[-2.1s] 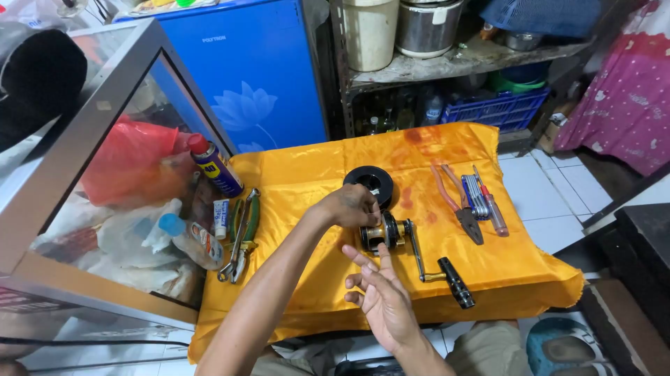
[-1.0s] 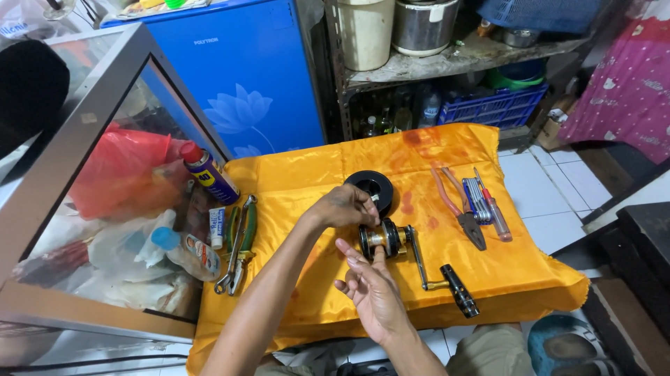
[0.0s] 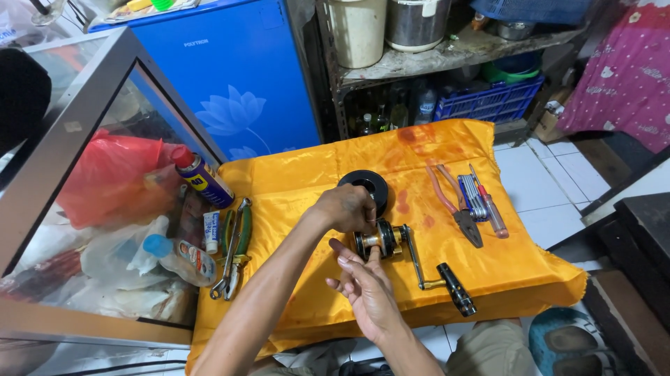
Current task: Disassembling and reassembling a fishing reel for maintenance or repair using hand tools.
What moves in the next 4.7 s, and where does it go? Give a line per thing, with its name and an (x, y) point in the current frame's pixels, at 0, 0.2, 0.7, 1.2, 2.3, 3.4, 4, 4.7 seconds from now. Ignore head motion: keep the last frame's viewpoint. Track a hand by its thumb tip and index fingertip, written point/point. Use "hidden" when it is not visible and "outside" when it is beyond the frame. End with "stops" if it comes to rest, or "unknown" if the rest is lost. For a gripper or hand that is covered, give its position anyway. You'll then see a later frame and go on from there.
black spool of fishing line: (363, 192) (363, 192) (363, 192) (363, 192) (363, 192) (363, 192) (367, 200) (342, 212)
left hand: (371, 232)/(371, 227) (370, 231)/(373, 230) (372, 232)/(374, 235) (374, 214)/(369, 227) (370, 205)/(368, 224) (369, 227)/(365, 222) (364, 206)/(366, 199) (354, 196)/(342, 194)
right hand: (343, 258)/(385, 247) (347, 257)/(380, 246) (349, 256)/(379, 245) (344, 270)/(377, 249) (376, 247)/(377, 231) (381, 239)/(381, 237) stops

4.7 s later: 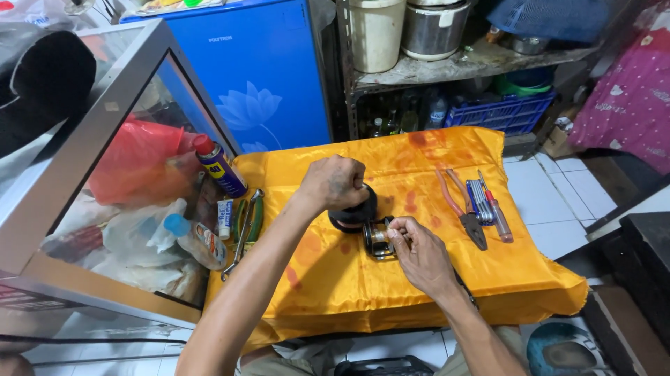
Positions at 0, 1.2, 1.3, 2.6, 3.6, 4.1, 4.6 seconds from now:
left hand: (365, 193)/(354, 191) (385, 237)/(384, 226) (386, 236)/(385, 228) (379, 232)/(380, 232) (381, 237)/(382, 233) (387, 238)/(386, 235) (381, 233)/(378, 234)
right hand: (389, 234)/(390, 232) (391, 223)/(393, 223) (392, 223)/(392, 225) (396, 240)/(392, 215) (386, 227)/(368, 207) (395, 225)/(386, 210) (399, 224)/(391, 210)

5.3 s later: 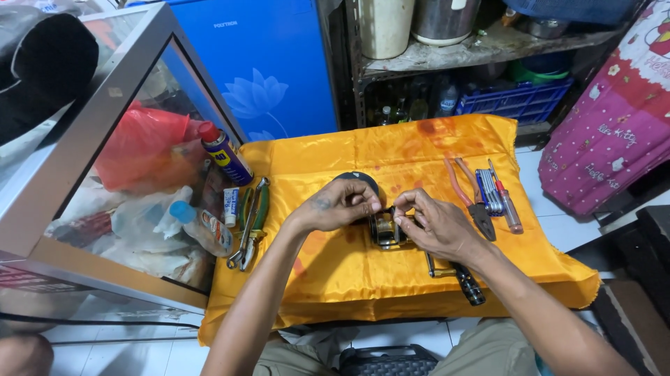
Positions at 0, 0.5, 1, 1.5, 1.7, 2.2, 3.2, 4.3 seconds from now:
left hand: (382, 213)/(377, 214) (376, 198)/(374, 199) (380, 207)/(376, 206) (372, 194)/(368, 196) (382, 196)/(379, 198) (382, 205)/(375, 209) (365, 182)/(363, 184) (366, 215)/(375, 219)
right hand: (404, 220)/(401, 205) (396, 233)/(398, 221) (400, 237)/(402, 225) (398, 248)/(396, 242) (402, 250)/(401, 239) (393, 238)/(395, 229) (400, 243)/(397, 230) (394, 241)/(399, 243)

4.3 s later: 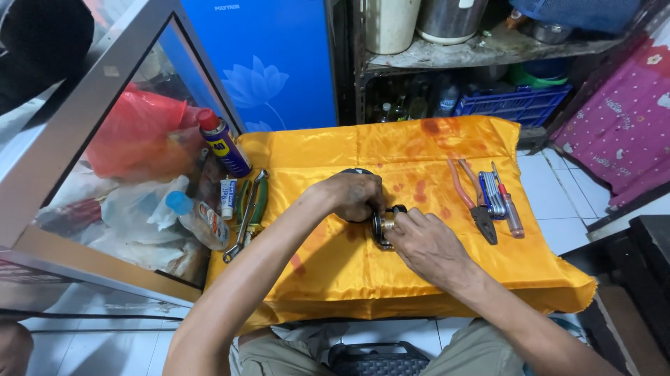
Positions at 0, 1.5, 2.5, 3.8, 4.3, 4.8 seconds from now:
left hand: (369, 213)/(377, 217) (369, 207)/(374, 204) (375, 201)/(375, 201) (380, 205)/(377, 201) (386, 210)/(383, 205) (388, 207)/(381, 203)
right hand: (397, 240)/(401, 242) (396, 239)/(390, 236) (391, 245)/(392, 239) (393, 233)/(397, 230) (392, 234)/(390, 231) (396, 236)/(387, 233)

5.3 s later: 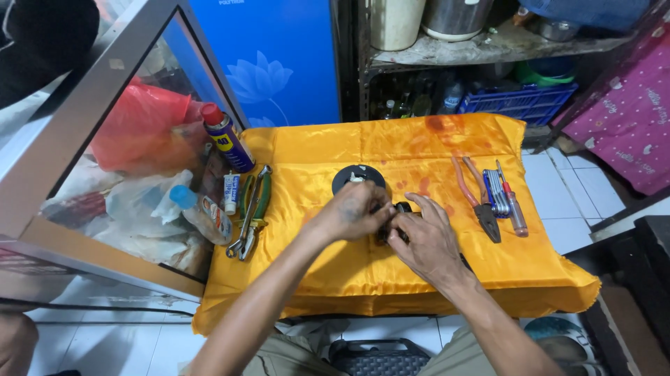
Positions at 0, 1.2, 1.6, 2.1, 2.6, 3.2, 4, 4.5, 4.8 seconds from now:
left hand: (391, 212)/(386, 213) (386, 228)/(388, 221) (391, 227)/(391, 221) (392, 222)/(389, 220) (388, 215)/(386, 216) (388, 222)/(393, 216) (391, 222)/(394, 215) (388, 218)/(391, 213) (391, 217)/(390, 218)
right hand: (395, 232)/(396, 229) (394, 224)/(399, 214) (396, 227)/(402, 200) (397, 232)/(417, 193) (394, 227)/(421, 194) (394, 226)/(424, 194) (395, 230)/(425, 196) (388, 237)/(428, 201) (386, 243)/(427, 206)

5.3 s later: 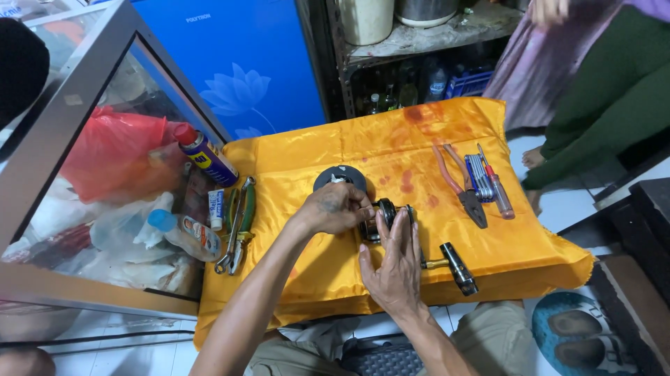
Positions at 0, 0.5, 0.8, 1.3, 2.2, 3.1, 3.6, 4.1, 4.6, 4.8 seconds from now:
left hand: (371, 216)/(369, 218) (370, 220)/(369, 221) (374, 220)/(371, 220) (369, 220)/(365, 222) (368, 222)/(354, 224) (363, 198)/(358, 202) (366, 192)/(363, 198) (363, 192)/(361, 194) (354, 185)/(365, 169) (324, 182)/(332, 154)
right hand: (363, 246)/(398, 210) (370, 243)/(400, 207) (384, 239)/(404, 201) (380, 224)/(400, 181) (380, 224)/(384, 185) (382, 231)/(374, 196) (387, 240)/(372, 213) (386, 241)/(369, 213) (387, 266)/(380, 239) (406, 271)/(407, 244)

